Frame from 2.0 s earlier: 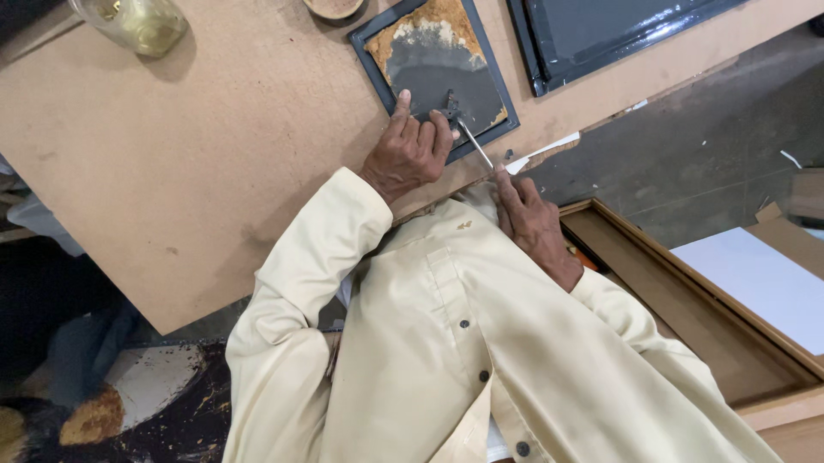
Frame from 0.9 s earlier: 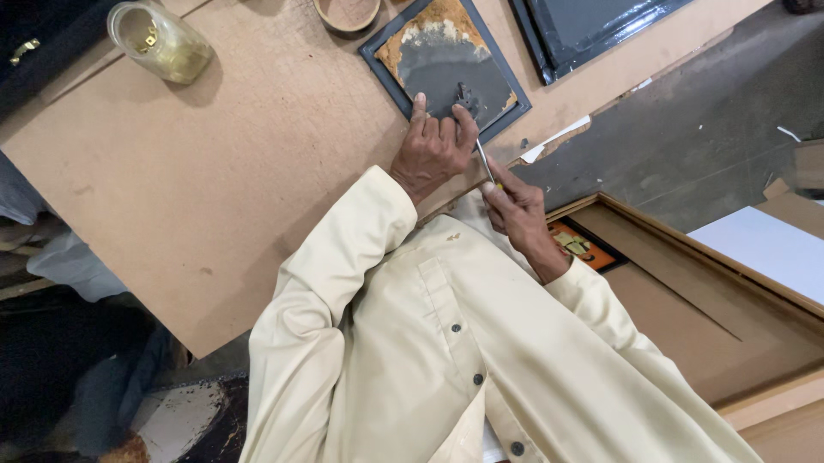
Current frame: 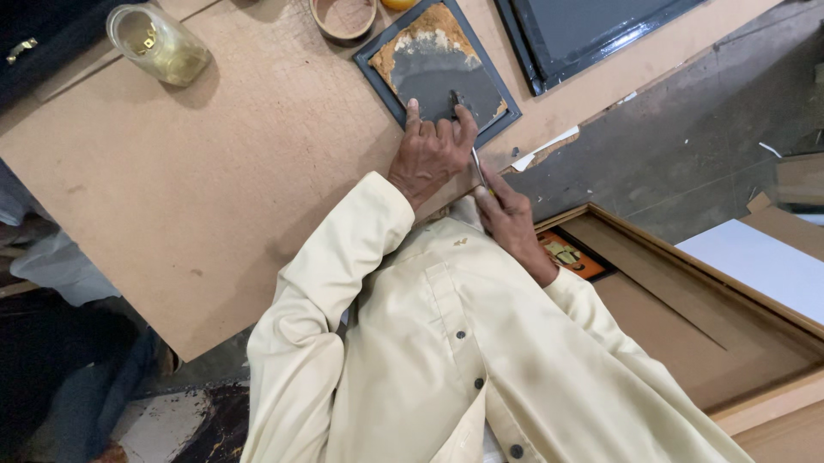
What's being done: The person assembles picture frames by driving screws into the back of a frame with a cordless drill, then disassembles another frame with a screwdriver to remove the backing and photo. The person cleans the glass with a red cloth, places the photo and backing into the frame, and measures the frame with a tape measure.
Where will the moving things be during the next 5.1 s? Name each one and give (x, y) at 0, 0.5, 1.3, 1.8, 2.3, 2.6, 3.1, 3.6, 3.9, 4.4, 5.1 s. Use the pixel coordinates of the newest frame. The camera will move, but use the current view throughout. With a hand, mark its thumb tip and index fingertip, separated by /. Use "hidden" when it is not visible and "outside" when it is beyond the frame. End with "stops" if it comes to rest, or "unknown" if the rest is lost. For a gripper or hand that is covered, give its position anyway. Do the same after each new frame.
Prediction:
yellow-handled screwdriver: (479, 167) (484, 154) (617, 198) (795, 233) (765, 285) (766, 235) (720, 153) (535, 62) (501, 48) (502, 14) (474, 3)
clump of dark scraps: (457, 102) (483, 109) (531, 121) (697, 147) hidden hidden hidden hidden hidden hidden hidden
left hand: (458, 125)/(459, 106) (456, 100)/(448, 86) (527, 116)/(537, 101) (701, 116)/(712, 126) outside (684, 73)/(669, 89) (593, 219)/(591, 208) (478, 144)/(449, 76) (472, 137)/(458, 115) (547, 208)/(525, 178) (456, 178)/(420, 143)
right hand: (489, 187)/(488, 156) (489, 192)/(492, 155) (599, 220)/(604, 203) (765, 249)/(770, 239) (749, 295)/(743, 293) (745, 250)/(751, 245) (693, 175)/(708, 160) (504, 105)/(529, 81) (480, 101)/(502, 80) (512, 42)/(515, 18) (506, 115)/(519, 64)

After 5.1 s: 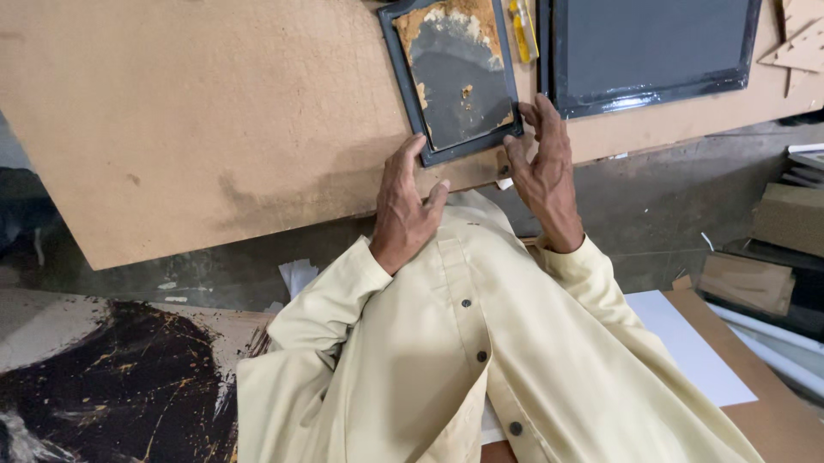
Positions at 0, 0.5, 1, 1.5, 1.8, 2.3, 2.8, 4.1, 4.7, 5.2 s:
small dark grey picture frame: (452, 73) (453, 78) (461, 90) (461, 90) (461, 90) (461, 90) (461, 90) (461, 90) (461, 90) (432, 101)
worn backing board with child's photo: (455, 72) (455, 72) (460, 28) (383, 97) (374, 111) (369, 115) (374, 122) (578, 116) (642, 7) (642, 7)
clear glass pane: hidden hidden (462, 95) (462, 95) (462, 95) (462, 95) (462, 95) (462, 95) (462, 95) (433, 105)
left hand: (444, 183)/(421, 135) (449, 189)/(424, 128) (425, 50)/(421, 24) (324, 65)/(312, 51) (316, 95)/(304, 75) (308, 108)/(292, 85) (317, 109)/(299, 84) (471, 242)/(474, 223) (451, 164)/(401, 126) (410, 145)/(390, 118)
right hand: (512, 139)/(541, 94) (507, 148)/(530, 103) (561, 91)/(591, 49) (517, 138)/(522, 113) (471, 119)/(473, 88) (426, 146)/(424, 125) (428, 150)/(425, 132) (611, 151)/(613, 124) (568, 110)/(590, 77) (492, 147)/(494, 120)

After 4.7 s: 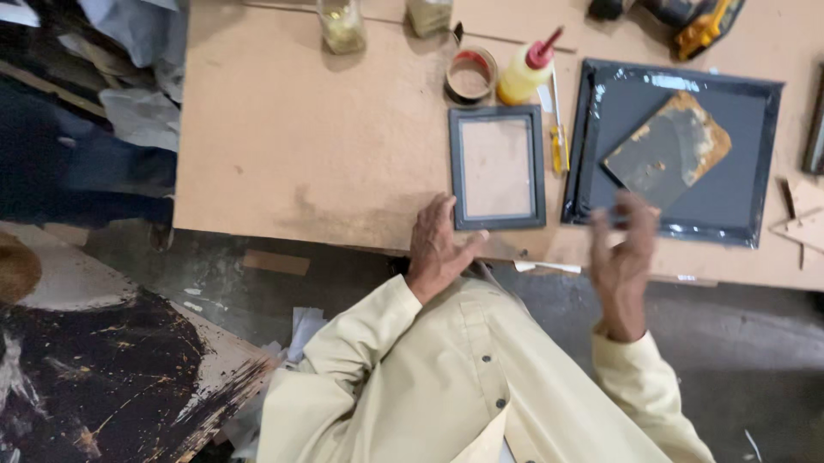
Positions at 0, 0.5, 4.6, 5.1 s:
small dark grey picture frame: (497, 167) (481, 171) (415, 172) (415, 172)
clear glass pane: (497, 167) (481, 171) (415, 170) (415, 170)
red cloth: hidden outside (453, 223) (470, 363)
left hand: (484, 236)/(452, 194) (454, 207)/(445, 185) (437, 275)/(464, 250) (376, 425)/(411, 400)
right hand: (595, 219)/(619, 197) (522, 229)/(530, 211) (442, 327)/(468, 281) (498, 372)/(501, 350)

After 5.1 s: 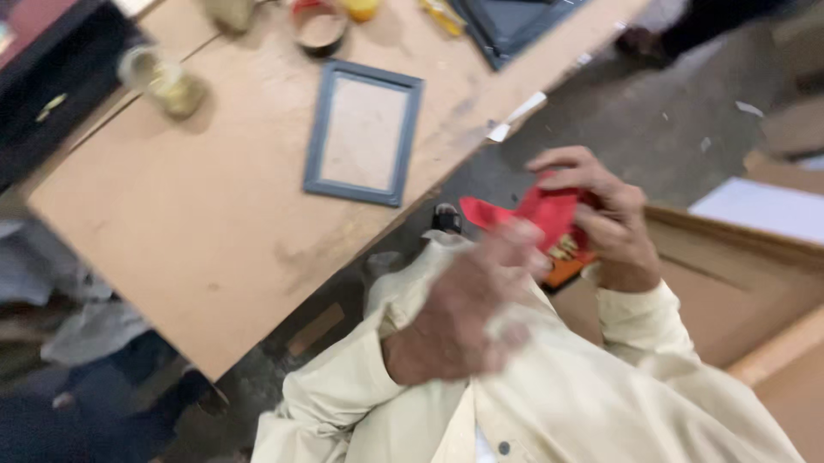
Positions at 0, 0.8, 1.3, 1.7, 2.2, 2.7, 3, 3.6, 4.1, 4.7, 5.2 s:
small dark grey picture frame: (363, 132) (341, 135) (355, 131) (354, 140) stops
clear glass pane: (363, 132) (344, 130) (357, 128) (353, 140) stops
red cloth: (538, 216) (493, 258) (525, 261) (439, 228) (362, 114) (380, 80) (377, 77) (383, 169) (451, 132) (447, 113) (415, 149)
left hand: (519, 323)/(528, 278) (372, 213)/(313, 144) (371, 211)/(305, 138) (340, 236)/(254, 140) (370, 210)/(281, 136) (368, 212)/(285, 137) (371, 210)/(290, 135) (375, 209)/(296, 137) (375, 210)/(293, 136) (373, 210)/(294, 133) (379, 214)/(301, 133)
right hand: (562, 204)/(550, 183) (494, 287)/(491, 242) (534, 281)/(508, 273) (449, 219)/(436, 199) (357, 140)/(343, 119) (347, 169)/(323, 151) (356, 133)/(336, 106) (377, 202)/(350, 182) (435, 166)/(418, 137) (405, 123)/(390, 94) (363, 157)/(339, 123)

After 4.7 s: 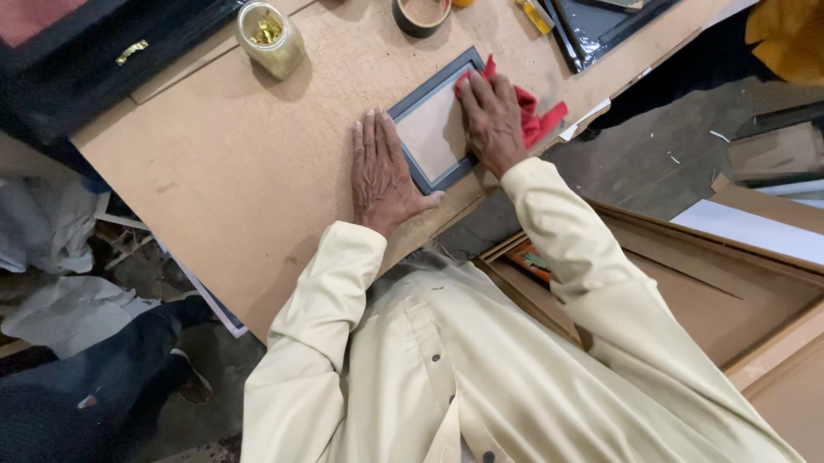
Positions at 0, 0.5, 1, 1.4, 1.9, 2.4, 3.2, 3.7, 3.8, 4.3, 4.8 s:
small dark grey picture frame: (445, 121) (445, 121) (445, 121) (445, 121) (444, 130) (470, 130) (453, 129) stops
clear glass pane: (440, 125) (440, 125) (440, 125) (440, 125) (449, 129) (482, 127) (369, 211) (328, 211) (322, 203) (324, 212) (312, 212)
red cloth: (521, 109) (490, 140) (539, 135) (574, 115) (571, 116) (537, 134) (502, 187) (394, 206) (330, 220) (356, 154) (332, 151)
left hand: (440, 195)/(383, 112) (445, 199)/(389, 113) (444, 197)/(390, 113) (442, 193)/(383, 111) (404, 152)/(386, 147) (435, 141)/(422, 132) (354, 202)/(337, 179) (265, 231)/(268, 202) (255, 236)/(266, 198) (256, 237)/(273, 198) (258, 221)/(269, 200)
right hand: (475, 115)/(470, 86) (433, 143)/(420, 108) (468, 161)/(449, 129) (566, 105)/(557, 93) (514, 133)/(507, 106) (495, 164)/(504, 121) (517, 192)/(502, 185) (409, 226)/(387, 209) (359, 232)/(332, 216) (332, 207)/(309, 188) (321, 189)/(301, 169)

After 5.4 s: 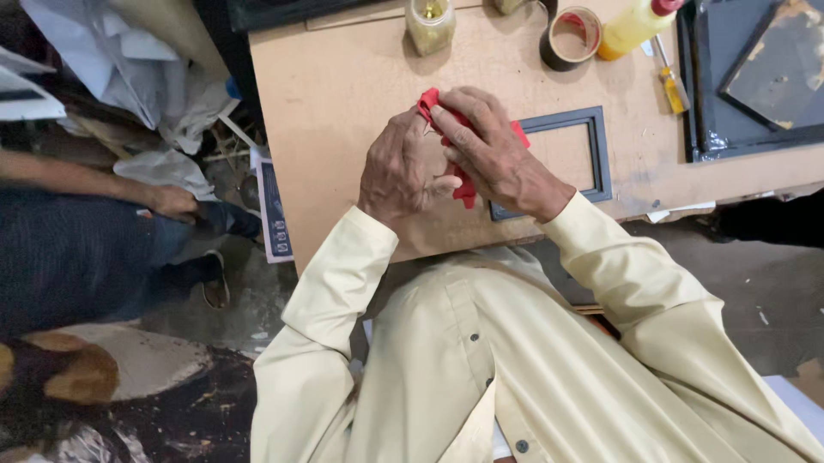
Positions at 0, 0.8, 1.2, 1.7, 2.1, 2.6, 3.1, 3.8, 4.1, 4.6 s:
clear glass pane: (434, 157) (439, 148) (441, 143) (429, 154) (391, 124) (431, 107) (418, 101) (402, 95) (375, 93) (417, 111)
red cloth: (457, 139) (515, 119) (500, 129) (569, 117) (452, 126) (463, 104) (448, 135) (434, 100) (453, 72) (487, 100)
left hand: (463, 187)/(425, 110) (443, 80)/(450, 79) (424, 111)/(432, 110) (364, 105)/(391, 112) (321, 100)/(365, 100) (425, 42)/(419, 13) (423, 66)/(436, 53) (353, 45)/(386, 52) (310, 51)/(270, 19) (407, 47)/(404, 42)
right hand: (453, 157)/(436, 117) (437, 132)/(447, 110) (437, 150)/(452, 128) (566, 109)/(577, 101) (448, 105)/(444, 79) (433, 103)/(421, 55) (440, 116)/(434, 78) (467, 66)/(455, 47) (425, 61)/(425, 37) (418, 109)/(407, 70)

